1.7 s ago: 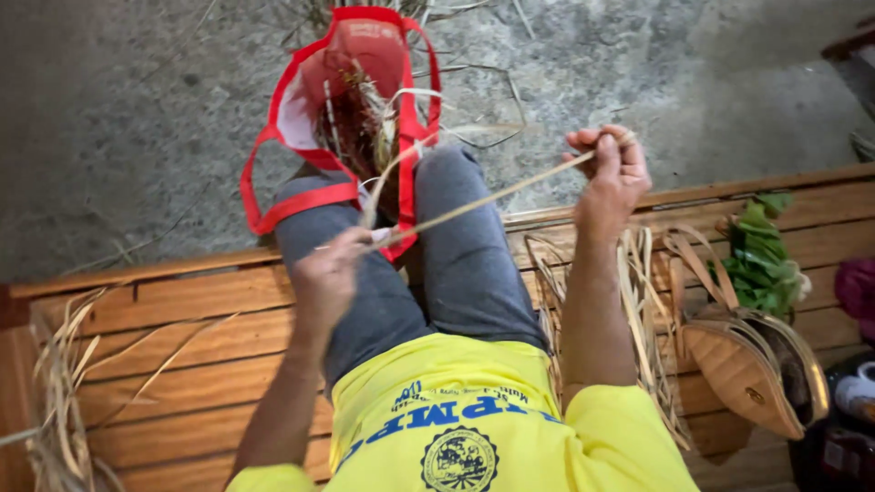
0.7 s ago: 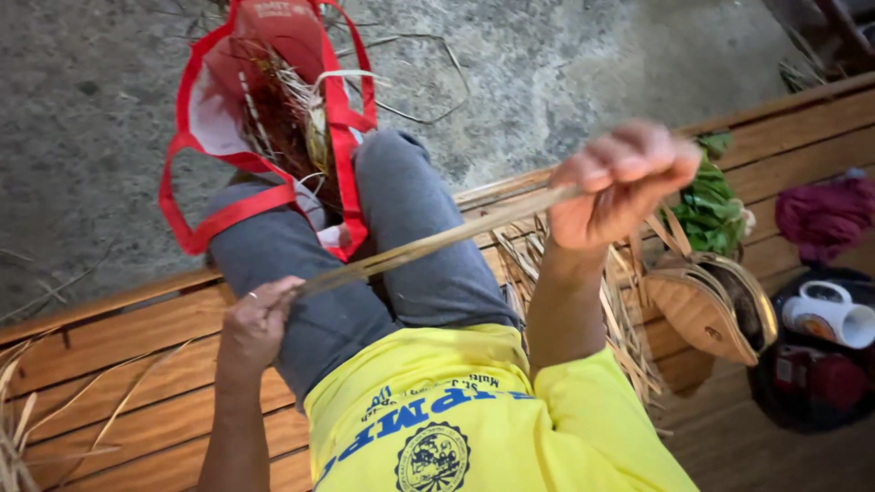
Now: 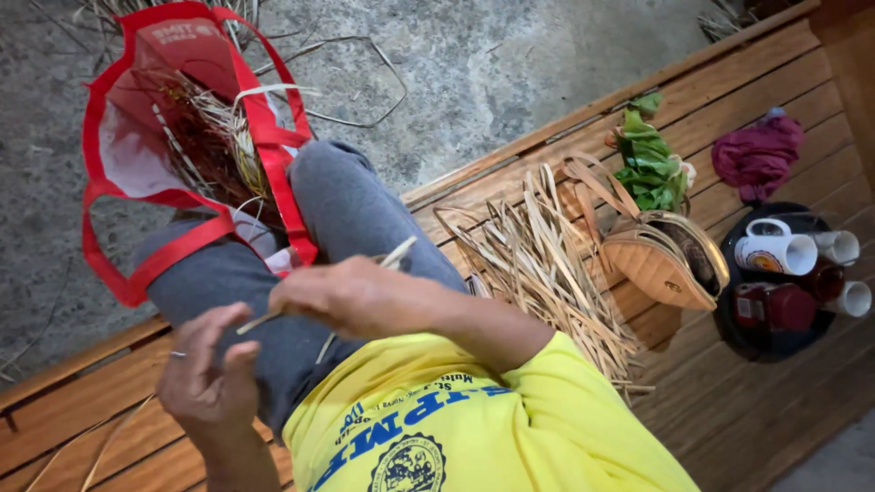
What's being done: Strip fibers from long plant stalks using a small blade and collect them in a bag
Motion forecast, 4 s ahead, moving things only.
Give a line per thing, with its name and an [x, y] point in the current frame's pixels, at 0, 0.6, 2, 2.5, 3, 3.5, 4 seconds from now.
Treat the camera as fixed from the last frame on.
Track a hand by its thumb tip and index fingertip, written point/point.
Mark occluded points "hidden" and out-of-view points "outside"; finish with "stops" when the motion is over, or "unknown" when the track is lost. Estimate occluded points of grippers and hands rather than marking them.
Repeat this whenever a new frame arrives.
long dried plant strip: [328, 290] [325, 297] [292, 202] [295, 267] [312, 298] [197, 306] [280, 228]
left hand: [259, 333]/[239, 311] [257, 321]/[258, 323] [330, 263]/[332, 252] outside outside [266, 279]/[279, 270] [200, 318]/[218, 308]
right hand: [319, 317]/[282, 305] [299, 317]/[266, 305] [349, 237]/[323, 236] [527, 112]/[519, 106] [592, 52]/[598, 42] [358, 208]/[341, 204] [496, 49]/[487, 42]

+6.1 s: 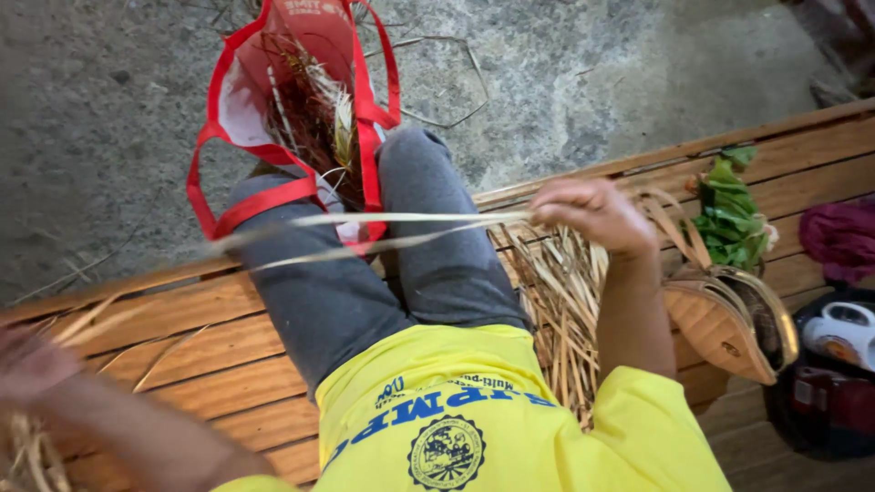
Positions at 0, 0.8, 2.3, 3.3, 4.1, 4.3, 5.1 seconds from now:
long dried plant strip: [369, 219] [315, 213] [288, 216] [280, 225] [277, 224] [279, 224] [236, 235]
small black-handled knife: hidden [532, 305] [545, 336] [503, 286] [498, 278] [503, 269] [533, 315]
right hand: [540, 216]/[530, 209] [532, 314]/[537, 314] [536, 340]/[529, 329] [490, 292]/[490, 289] [486, 282]/[485, 273] [489, 272]/[488, 265] [528, 333]/[527, 332]

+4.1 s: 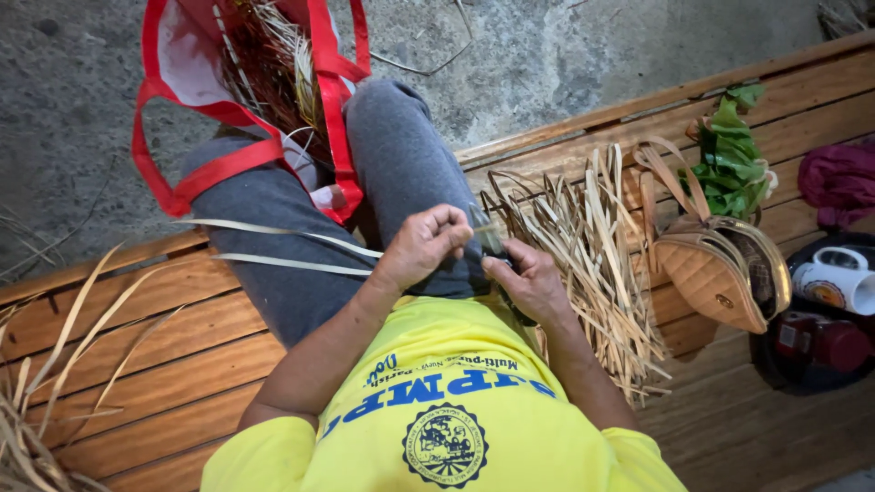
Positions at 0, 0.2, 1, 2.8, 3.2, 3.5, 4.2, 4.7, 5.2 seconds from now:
long dried plant strip: [253, 228] [256, 228] [206, 248] [17, 283] stops
cut piece of dried plant strip: hidden hidden [258, 219] [338, 145] [573, 14] outside [375, 172] [452, 229] [476, 216]
small black-handled knife: [499, 260] [504, 251] [534, 288] hidden hidden hidden hidden hidden hidden
left hand: [467, 226]/[466, 229] [477, 240]/[475, 239] [419, 195]/[415, 189] unknown
right hand: [487, 264]/[485, 255] [490, 254]/[488, 247] [529, 306]/[529, 306] [678, 12]/outside [475, 101]/[471, 92] [486, 98]/[483, 85] [564, 114]/[553, 108] [694, 241]/[700, 240] [551, 188]/[544, 165]

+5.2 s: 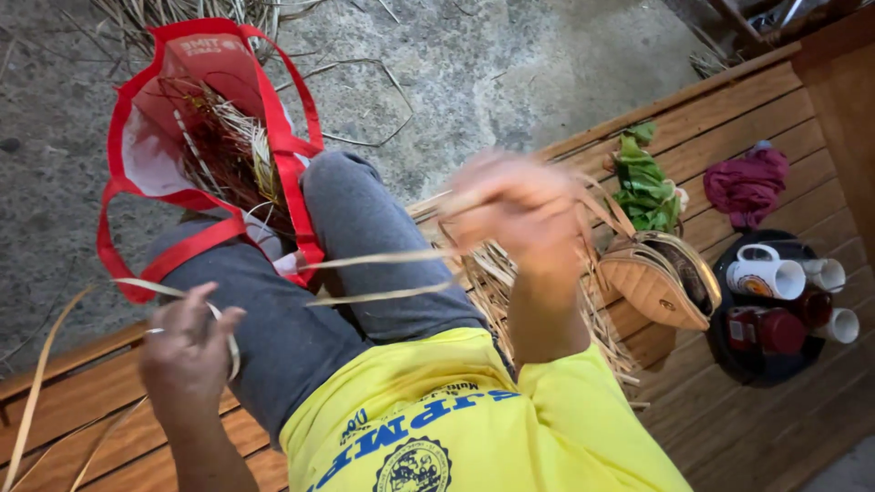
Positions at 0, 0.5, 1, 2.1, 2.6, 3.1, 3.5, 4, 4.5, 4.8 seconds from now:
long dried plant strip: [85, 291] [85, 291] [85, 291] [85, 291] [50, 429] [166, 318] [343, 204] [388, 29] [346, 7] [350, 34]
cut piece of dried plant strip: [403, 260] [326, 254] [348, 290] hidden hidden hidden hidden hidden hidden hidden
left hand: [246, 321]/[219, 292] [313, 322]/[299, 309] [256, 285]/[260, 298] [344, 332]/[370, 262] [273, 352]/[263, 317] outside outside [306, 264]/[326, 254] [322, 257]/[332, 247] [325, 281]/[340, 278]
right hand: [462, 230]/[448, 212] [334, 319]/[323, 315] [405, 297]/[389, 258] [433, 320]/[422, 274] [331, 324]/[324, 318] [432, 154]/[427, 163] [506, 85]/[507, 83] [385, 176]/[386, 167] [344, 217]/[344, 210] [351, 210]/[348, 205]

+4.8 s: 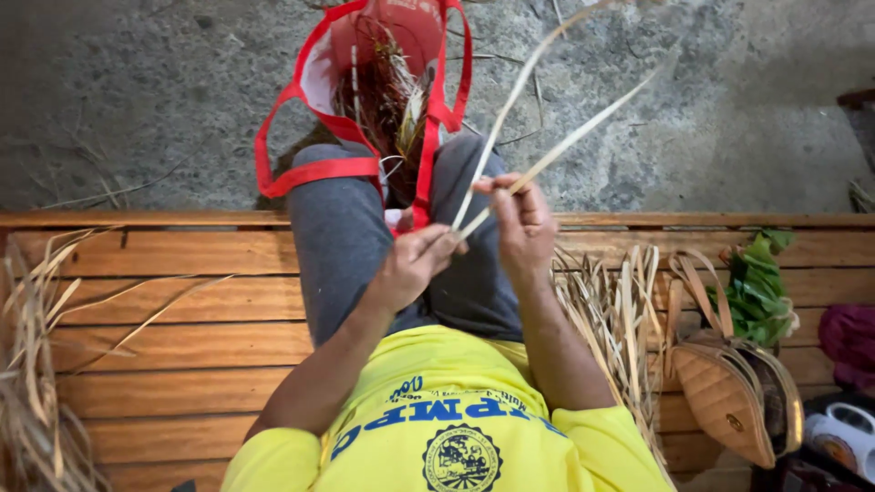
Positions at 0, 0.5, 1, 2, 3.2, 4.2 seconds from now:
long dried plant strip: [643, 27] [442, 223] [547, 298] [560, 275] hidden hidden
long bent pale plant strip: [537, 90] [537, 90] [537, 90] [537, 90] [537, 90] [645, 83]
left hand: [447, 240]/[461, 244] [270, 246]/[273, 244] [359, 298]/[369, 298] [414, 214]/[404, 217] [358, 223]/[340, 195] [375, 309]/[366, 298]
right hand: [505, 188]/[504, 182] [594, 218]/[582, 213] [798, 292]/[815, 307] [630, 356]/[621, 344] [526, 176]/[526, 170] [570, 154]/[572, 150]

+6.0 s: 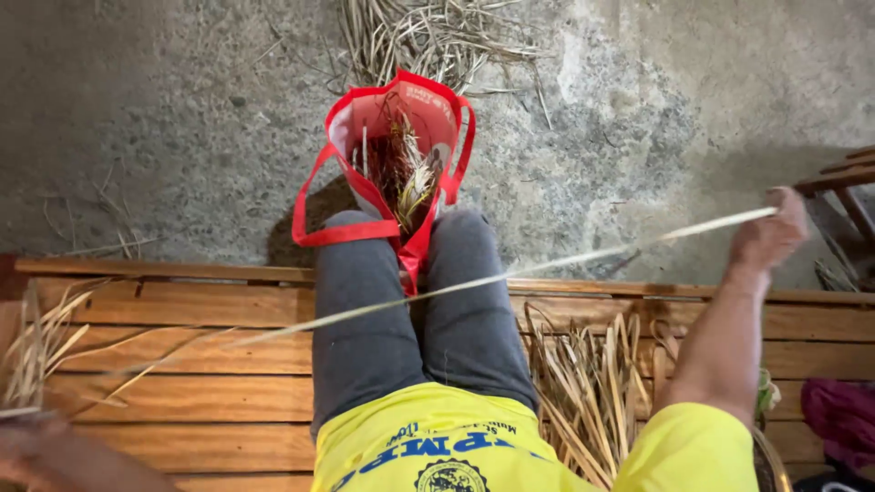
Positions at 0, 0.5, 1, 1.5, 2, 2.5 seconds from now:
long bent pale plant strip: [437, 292] [414, 349] [511, 238] [482, 229] [380, 266] [398, 283]
left hand: [27, 441]/[41, 417] [328, 231]/[339, 203] [415, 266]/[427, 276] [383, 269]/[392, 269] [27, 333]/[27, 346] [5, 346]/[28, 314]
right hand: [780, 197]/[767, 194] [576, 204]/[555, 199] [729, 169]/[709, 160] [681, 165]/[667, 167] [630, 205]/[624, 207] [604, 269]/[599, 266]

